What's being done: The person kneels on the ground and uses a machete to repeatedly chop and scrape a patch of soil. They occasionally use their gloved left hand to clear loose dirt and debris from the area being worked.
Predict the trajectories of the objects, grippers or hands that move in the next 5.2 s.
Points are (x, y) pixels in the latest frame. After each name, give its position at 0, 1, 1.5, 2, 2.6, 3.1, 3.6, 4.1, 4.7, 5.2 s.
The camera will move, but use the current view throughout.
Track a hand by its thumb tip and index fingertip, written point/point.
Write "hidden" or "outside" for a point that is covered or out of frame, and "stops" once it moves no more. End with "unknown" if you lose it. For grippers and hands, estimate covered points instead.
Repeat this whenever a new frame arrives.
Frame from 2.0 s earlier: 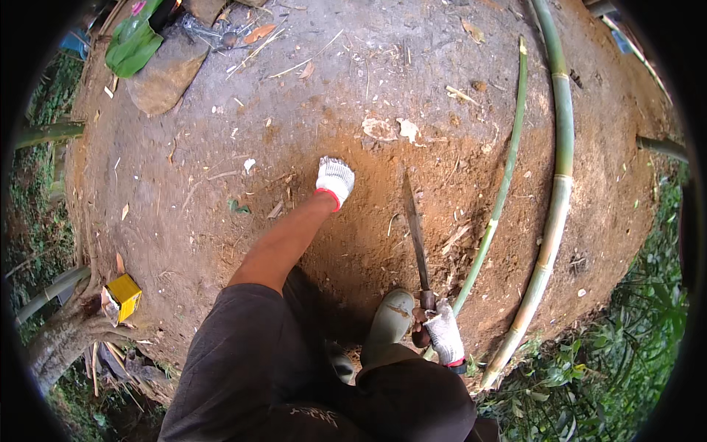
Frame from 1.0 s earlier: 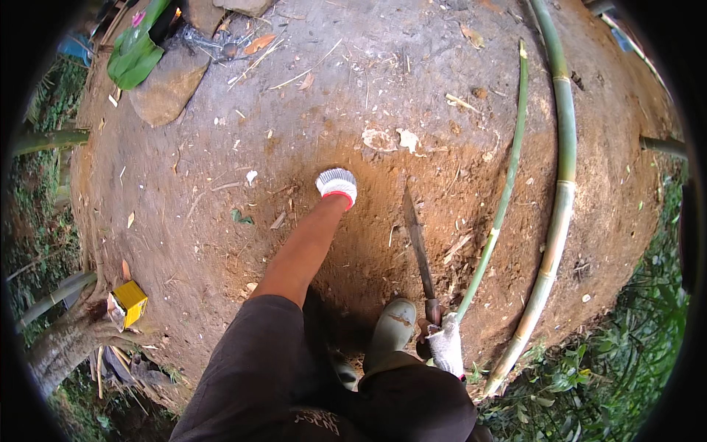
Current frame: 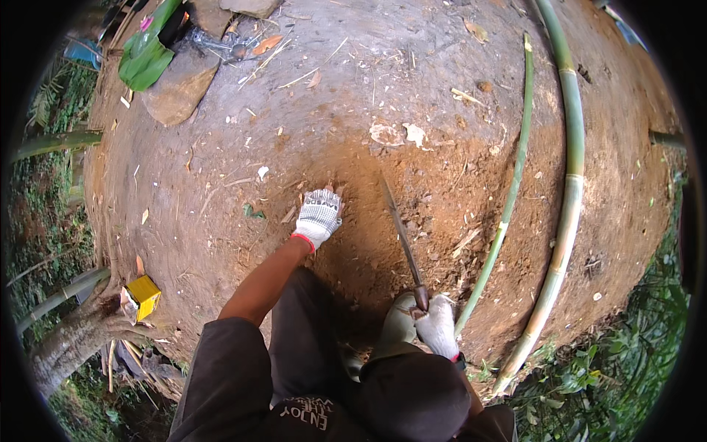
machete with wooden handle: (408, 252) (509, 243) (377, 279) (346, 271) (306, 271) (255, 221) (274, 247) (211, 246) (245, 265) (216, 255)
left hand: (339, 210)/(336, 195) (232, 323)/(234, 322) (228, 325)/(230, 319) (256, 261)/(256, 255) (294, 206)/(295, 200) (276, 185)/(278, 184) (237, 192)/(237, 187) (192, 246)/(181, 243) (182, 253)/(171, 251) (192, 247)/(181, 245)
right hand: (416, 309)/(426, 305) (475, 337)/(484, 326) (395, 322)/(397, 316) (367, 313)/(368, 315) (324, 349)/(353, 309) (257, 242)/(274, 225) (285, 296)/(298, 267) (211, 273)/(210, 266) (259, 320)/(261, 317) (220, 285)/(219, 281)

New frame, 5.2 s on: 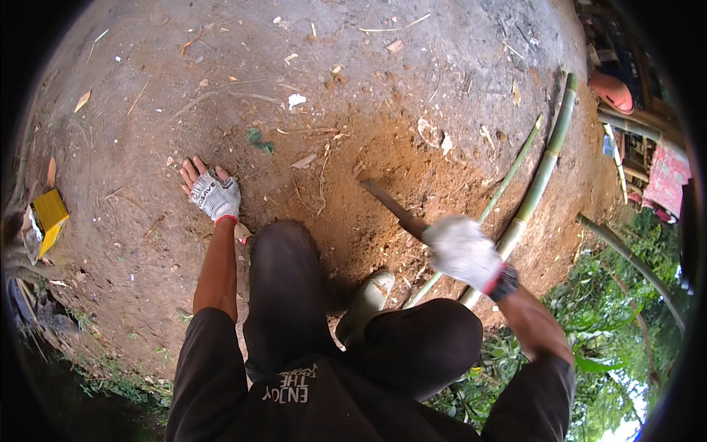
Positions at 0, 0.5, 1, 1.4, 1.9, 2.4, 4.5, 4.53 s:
machete with wooden handle: (405, 217) (398, 229) (427, 185) (431, 204) (463, 260) (434, 163) (446, 156) (445, 154)
left hand: (210, 168)/(186, 158) (210, 178)/(186, 168) (205, 156)/(181, 144) (206, 165)/(182, 154) (184, 186)/(158, 175) (210, 164)/(188, 153) (209, 148)/(188, 136) (207, 147)/(187, 136)
right hand: (452, 264)/(452, 259) (417, 277)/(415, 263) (470, 220)/(470, 205) (454, 241)/(451, 228) (497, 318)/(502, 281) (464, 210)/(465, 183) (507, 185)/(505, 173) (508, 182)/(508, 172)

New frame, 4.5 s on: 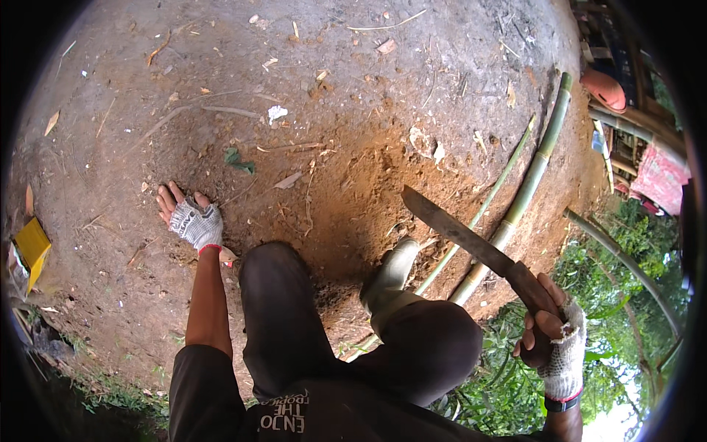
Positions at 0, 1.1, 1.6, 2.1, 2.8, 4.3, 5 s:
machete with wooden handle: (483, 250) (433, 244) (413, 214) (421, 233) (405, 234) (378, 305) (352, 325)
left hand: (196, 192)/(170, 181) (185, 209)/(157, 197) (192, 181)/(166, 169) (213, 186)/(186, 173) (199, 198)/(173, 186) (228, 242)/(200, 232) (232, 277)/(205, 269)
right hand: (544, 312)/(544, 277) (473, 293)/(470, 271) (459, 247)/(454, 228) (437, 282)/(437, 276) (451, 277)/(455, 272) (370, 352)/(378, 340) (314, 353)/(348, 332)

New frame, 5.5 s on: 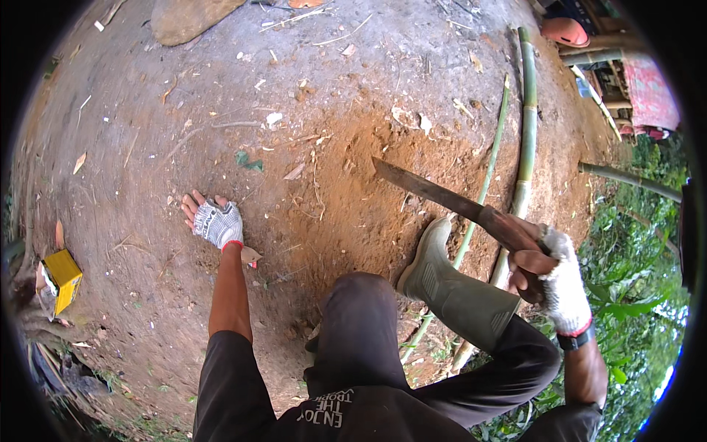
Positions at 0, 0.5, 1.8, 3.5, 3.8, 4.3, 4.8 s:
machete with wooden handle: (464, 207) (327, 148) (381, 77) (368, 112) (405, 138) (384, 118) (372, 133)
left hand: (217, 197)/(193, 191) (213, 174)/(190, 167) (232, 146)/(212, 139) (205, 160)/(183, 153) (201, 173)/(178, 165) (212, 159)/(192, 151) (180, 179)/(159, 172)
right hand: (522, 258)/(509, 223) (301, 173)/(313, 165) (416, 73)/(405, 68) (402, 126)/(402, 120) (467, 170)/(454, 146) (407, 126)/(406, 114) (421, 146)/(418, 147)

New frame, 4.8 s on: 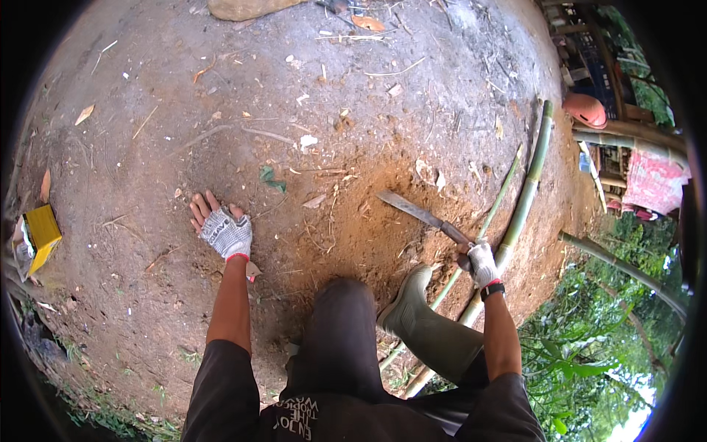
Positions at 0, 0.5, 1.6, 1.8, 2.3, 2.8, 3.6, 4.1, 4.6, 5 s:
machete with wooden handle: (428, 218) (476, 260) (413, 266) (440, 272) (425, 237) (411, 258) (393, 270) (458, 265) (431, 243) (461, 263)
left hand: (230, 207)/(206, 191) (242, 204)/(219, 188) (219, 228)/(195, 212) (214, 232)/(191, 216) unknown
right hand: (465, 245)/(462, 243) (520, 300)/(519, 273) (421, 312)/(426, 315) (449, 353)/(459, 318) (447, 258)/(448, 252) (439, 302)/(436, 294) (401, 316)/(406, 302) (493, 304)/(492, 282) (452, 265)/(445, 258) (496, 306)/(495, 294)

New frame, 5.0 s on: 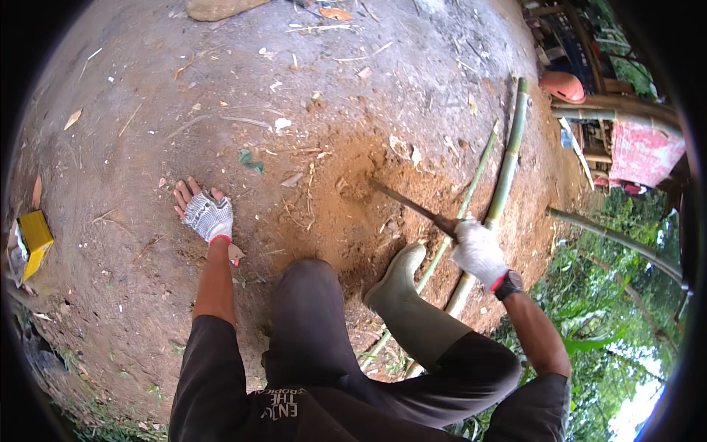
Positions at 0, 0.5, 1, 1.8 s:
machete with wooden handle: (425, 213) (467, 204) (461, 167) (461, 167)
left hand: (212, 190)/(189, 177) (262, 171)/(242, 155) (404, 144)/(410, 140) (386, 140)/(395, 141)
right hand: (462, 242)/(459, 231) (471, 237)/(473, 236) (397, 145)/(399, 133) (397, 142)/(401, 133)

